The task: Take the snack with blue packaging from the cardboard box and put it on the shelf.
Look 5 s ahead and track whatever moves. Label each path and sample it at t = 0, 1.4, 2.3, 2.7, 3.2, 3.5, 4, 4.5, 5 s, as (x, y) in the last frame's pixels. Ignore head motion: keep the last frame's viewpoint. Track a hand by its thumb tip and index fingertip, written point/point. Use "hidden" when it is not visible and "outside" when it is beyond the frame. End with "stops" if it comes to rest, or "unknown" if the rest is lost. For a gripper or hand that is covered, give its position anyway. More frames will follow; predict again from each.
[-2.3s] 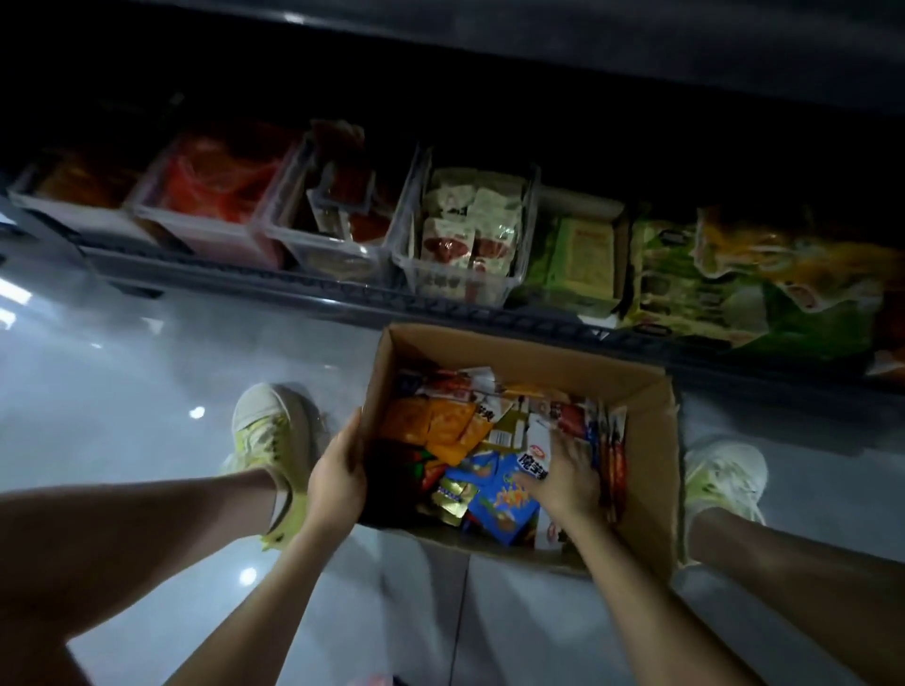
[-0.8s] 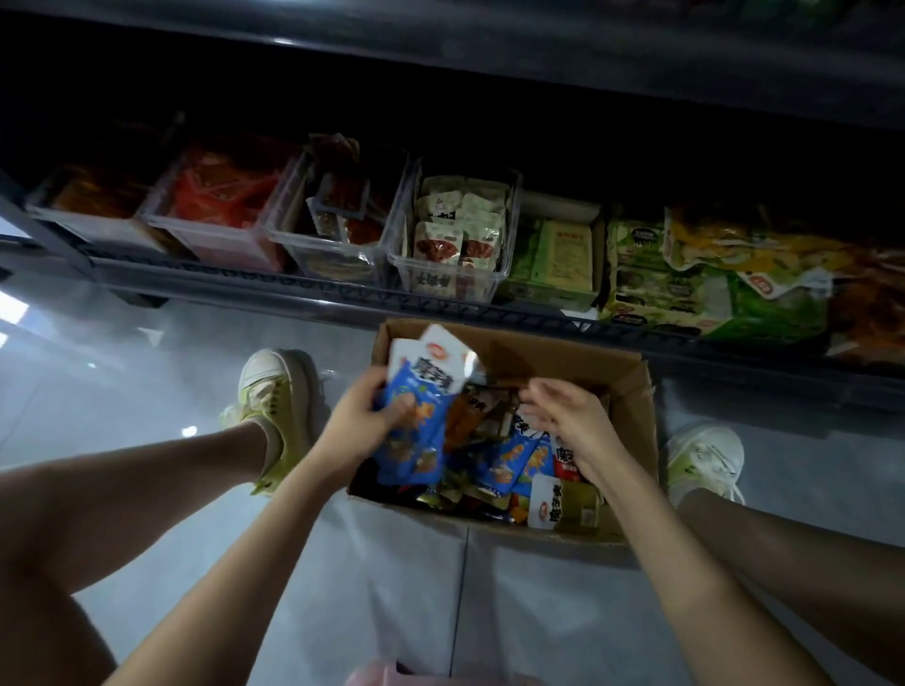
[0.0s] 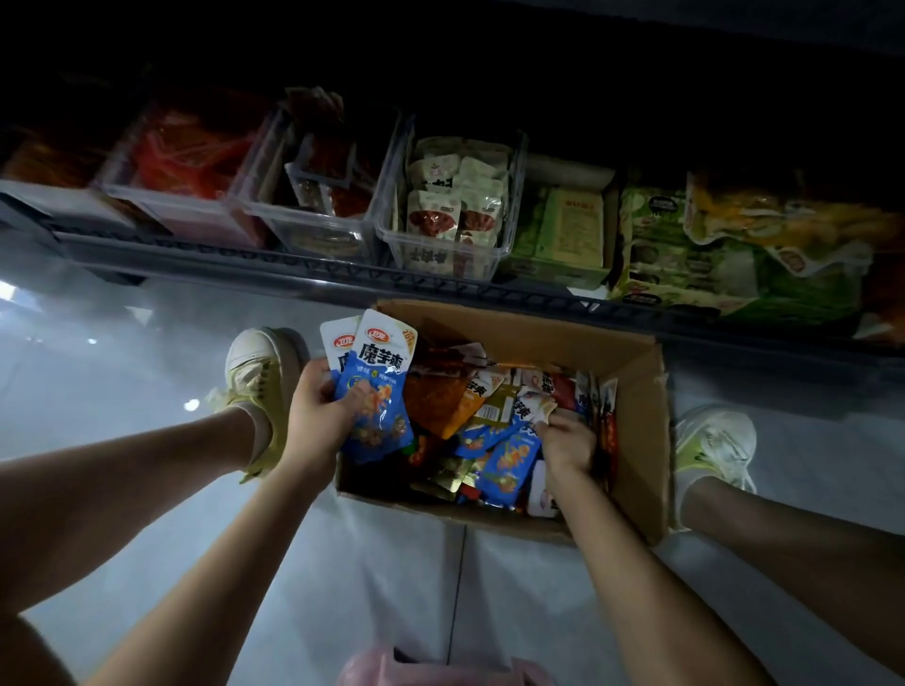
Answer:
bunch of blue snack packets: (372, 388) outside outside outside outside outside outside outside outside
blue snack packet: (515, 450) hidden hidden outside outside outside outside outside outside
left hand: (365, 385)/(351, 367) outside outside outside outside outside outside outside outside

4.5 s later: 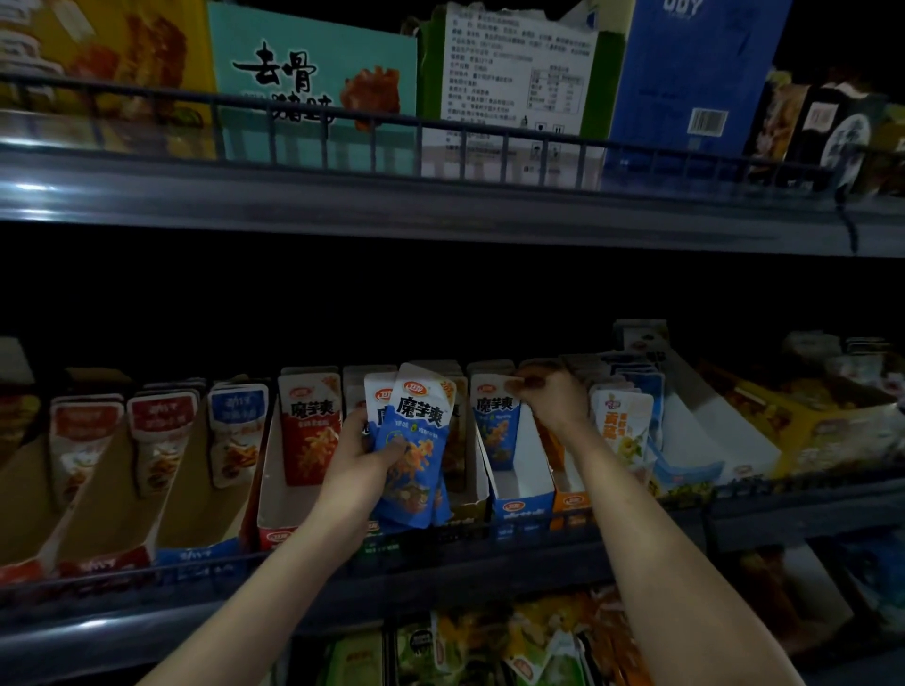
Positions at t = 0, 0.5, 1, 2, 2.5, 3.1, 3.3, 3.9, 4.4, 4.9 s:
bunch of blue snack packets: (413, 447) (413, 449) (491, 471) (528, 392) (521, 443) (506, 423) (502, 428) (502, 423) (496, 433) (496, 433)
left hand: (402, 434)/(388, 408) (402, 435)/(388, 409) (484, 469)/(483, 420) (403, 487)/(354, 422) (403, 489)/(358, 434) (398, 497)/(374, 450) (394, 499)/(377, 449) (396, 495)/(379, 453) (355, 501)/(336, 462) outside
right hand: (509, 385)/(514, 376) (510, 387)/(525, 375) (510, 426)/(501, 407) (553, 368)/(553, 367) (532, 416)/(530, 416) (516, 408)/(516, 408) (505, 411)/(513, 411) (508, 413)/(528, 392) (545, 448)/(563, 424) outside

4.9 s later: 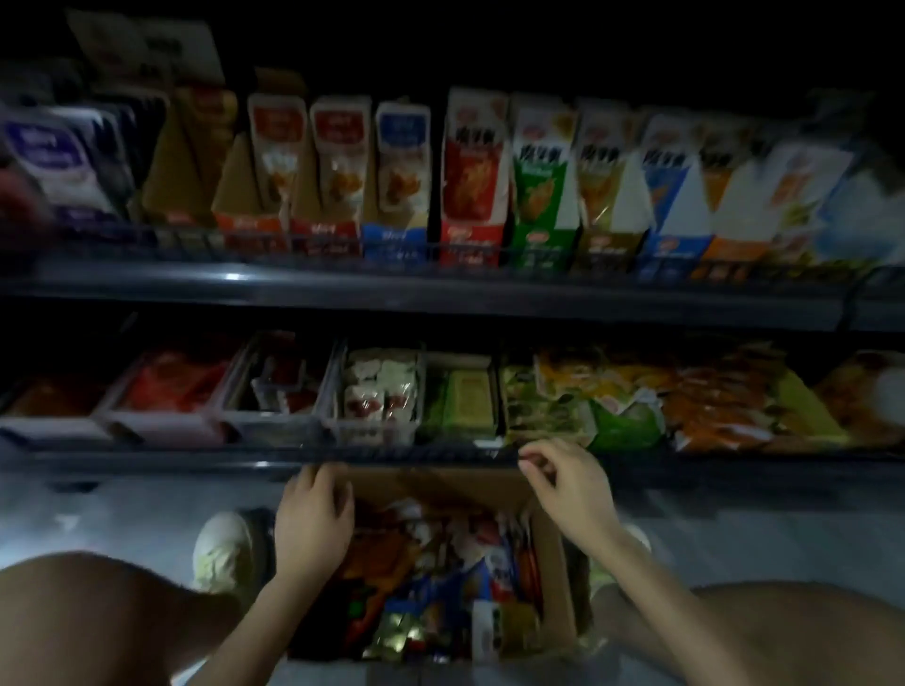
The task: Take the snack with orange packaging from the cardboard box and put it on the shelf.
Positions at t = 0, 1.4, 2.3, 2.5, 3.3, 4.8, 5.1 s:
bunch of orange snack packets: (382, 563) (397, 554) (225, 553) (237, 547) (381, 489) (606, 140) (615, 150)
orange snack packet: hidden hidden (350, 558) (371, 574) (453, 469) (757, 175) (741, 189)
left hand: (345, 494)/(343, 478) (352, 550)/(340, 542) (235, 551)/(211, 532) (250, 544)/(228, 522) (405, 477)/(376, 445) (613, 136)/(572, 96) (621, 146)/(579, 106)
right hand: (520, 459)/(517, 452) (413, 582)/(417, 554) (350, 574)/(359, 559) (392, 594)/(393, 579) (472, 514)/(475, 498) (766, 170)/(775, 160) (753, 178)/(773, 149)

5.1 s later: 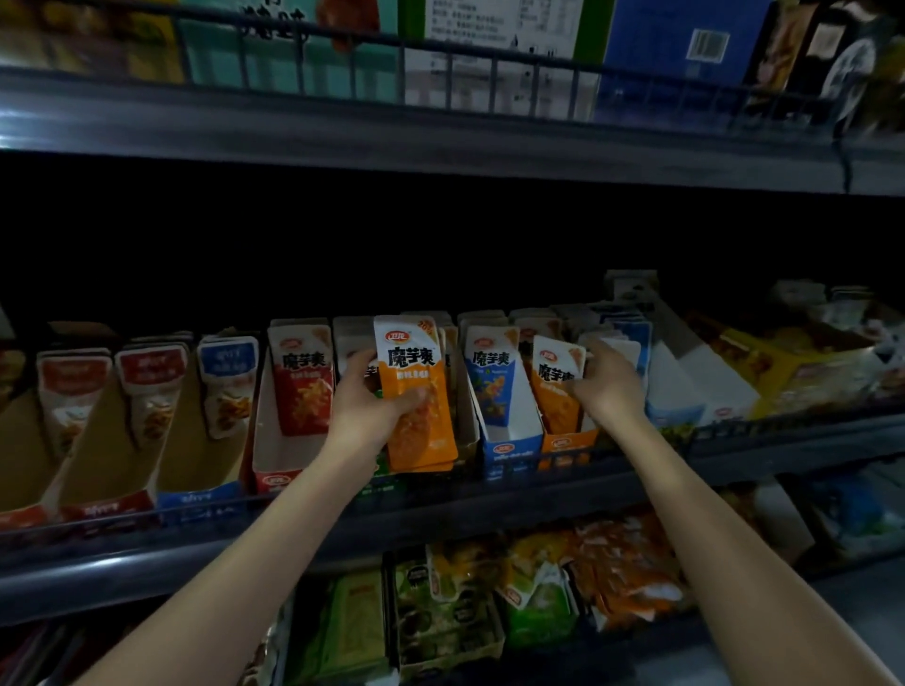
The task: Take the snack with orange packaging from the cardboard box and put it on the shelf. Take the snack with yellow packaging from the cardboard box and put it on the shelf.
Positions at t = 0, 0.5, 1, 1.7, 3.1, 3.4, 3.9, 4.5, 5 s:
bunch of orange snack packets: (414, 393) (422, 383) (429, 383) (525, 407) (546, 373) (543, 371) (545, 372) (545, 372) hidden
orange snack packet: (557, 385) (548, 371) (541, 368) hidden hidden hidden hidden hidden hidden
left hand: (423, 384)/(384, 345) (430, 373)/(393, 336) (438, 374)/(403, 334) (532, 411)/(499, 347) (444, 427)/(401, 377) (444, 426)/(401, 376) (438, 438)/(402, 394) outside outside
right hand: (563, 376)/(573, 349) (556, 343)/(557, 328) (547, 367)/(560, 346) (539, 379)/(541, 356) (558, 362)/(565, 339) (561, 368)/(574, 356) (576, 369)/(590, 339) outside outside

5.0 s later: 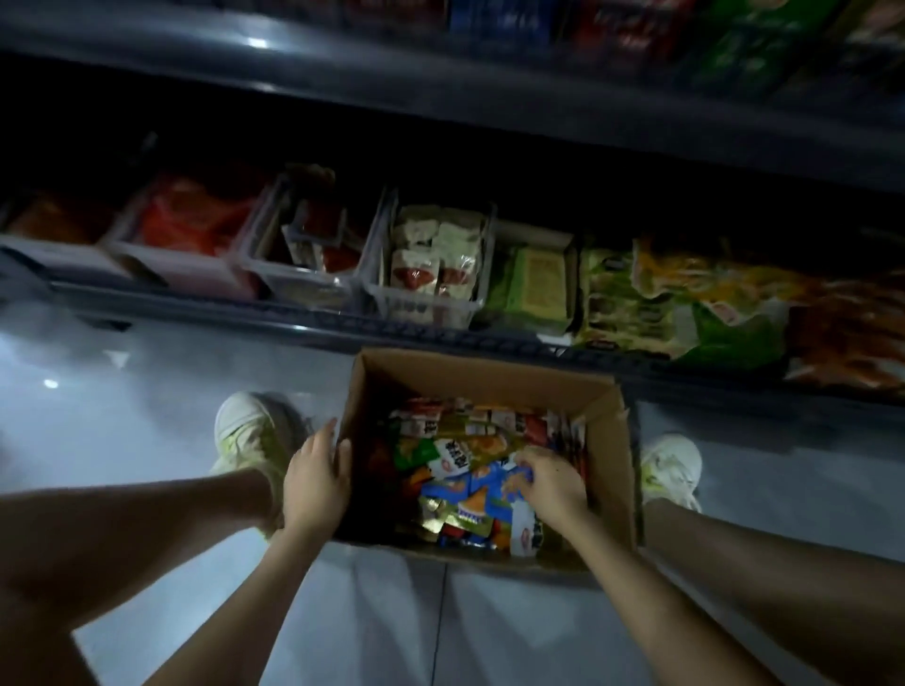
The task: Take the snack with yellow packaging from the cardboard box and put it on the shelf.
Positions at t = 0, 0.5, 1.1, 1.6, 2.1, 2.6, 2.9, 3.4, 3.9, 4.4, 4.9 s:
yellow snack packet: (470, 451) (473, 453) (519, 481) (501, 464) (304, 444) (314, 437) (313, 438) (320, 436) (326, 434) (329, 431) (342, 431)
yellow snack packet: hidden hidden hidden hidden hidden hidden (443, 460) (443, 460) (441, 493) stops
blue snack packet: (484, 489) (484, 489) (484, 489) (448, 489) (287, 495) (290, 491) (288, 489) (290, 481) (294, 463) (298, 455) (311, 448)
left hand: (343, 442)/(336, 424) (349, 450)/(335, 419) (341, 445)/(325, 423) (492, 455)/(487, 443) (304, 454)/(281, 434) (308, 446)/(289, 426) (306, 446)/(288, 425) (312, 443)/(295, 418) (316, 440)/(302, 416) (317, 436)/(306, 415) (328, 437)/(314, 416)
right hand: (511, 470)/(512, 456) (484, 448)/(521, 436) (533, 467)/(554, 428) (510, 441)/(522, 385) (491, 450)/(498, 431) (463, 443)/(466, 419) (478, 486)/(468, 458) (473, 473)/(495, 423) (463, 511)/(470, 474) (444, 528)/(466, 456) (452, 507)/(473, 460)

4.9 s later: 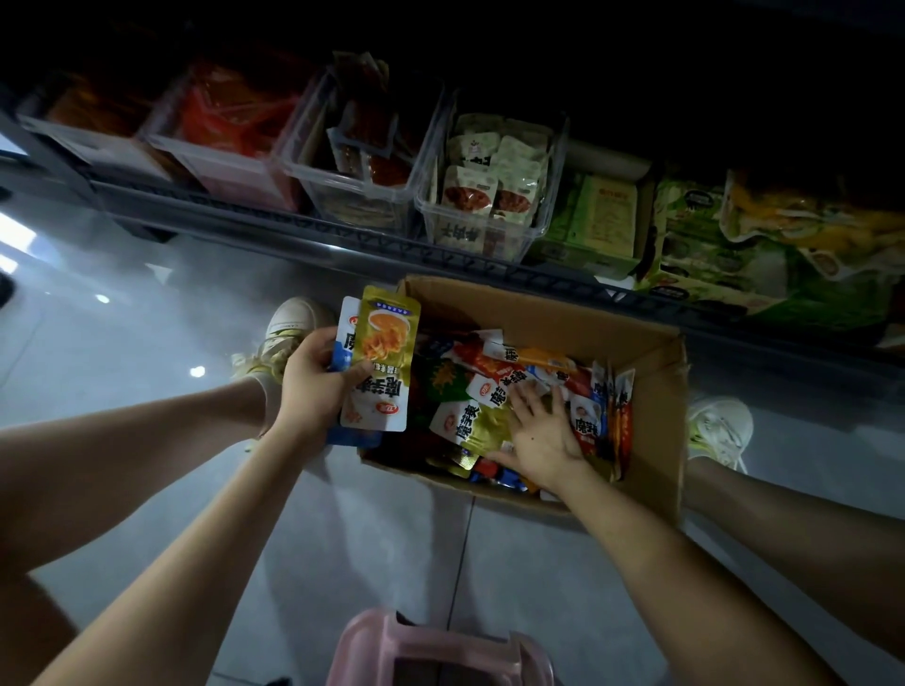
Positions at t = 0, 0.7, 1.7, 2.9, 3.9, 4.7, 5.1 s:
yellow snack packet: (382, 359) (405, 364) (447, 372) outside outside outside outside
yellow snack packet: (475, 429) (514, 373) (527, 352) outside outside outside outside
blue snack packet: (349, 375) (371, 381) (406, 401) (597, 174) outside outside outside
left hand: (369, 364)/(354, 341) (394, 366)/(376, 341) (430, 383)/(432, 364) (672, 129)/(671, 85) outside outside outside
right hand: (486, 447)/(510, 404) (534, 375)/(518, 375) (533, 347)/(534, 343) outside outside outside outside

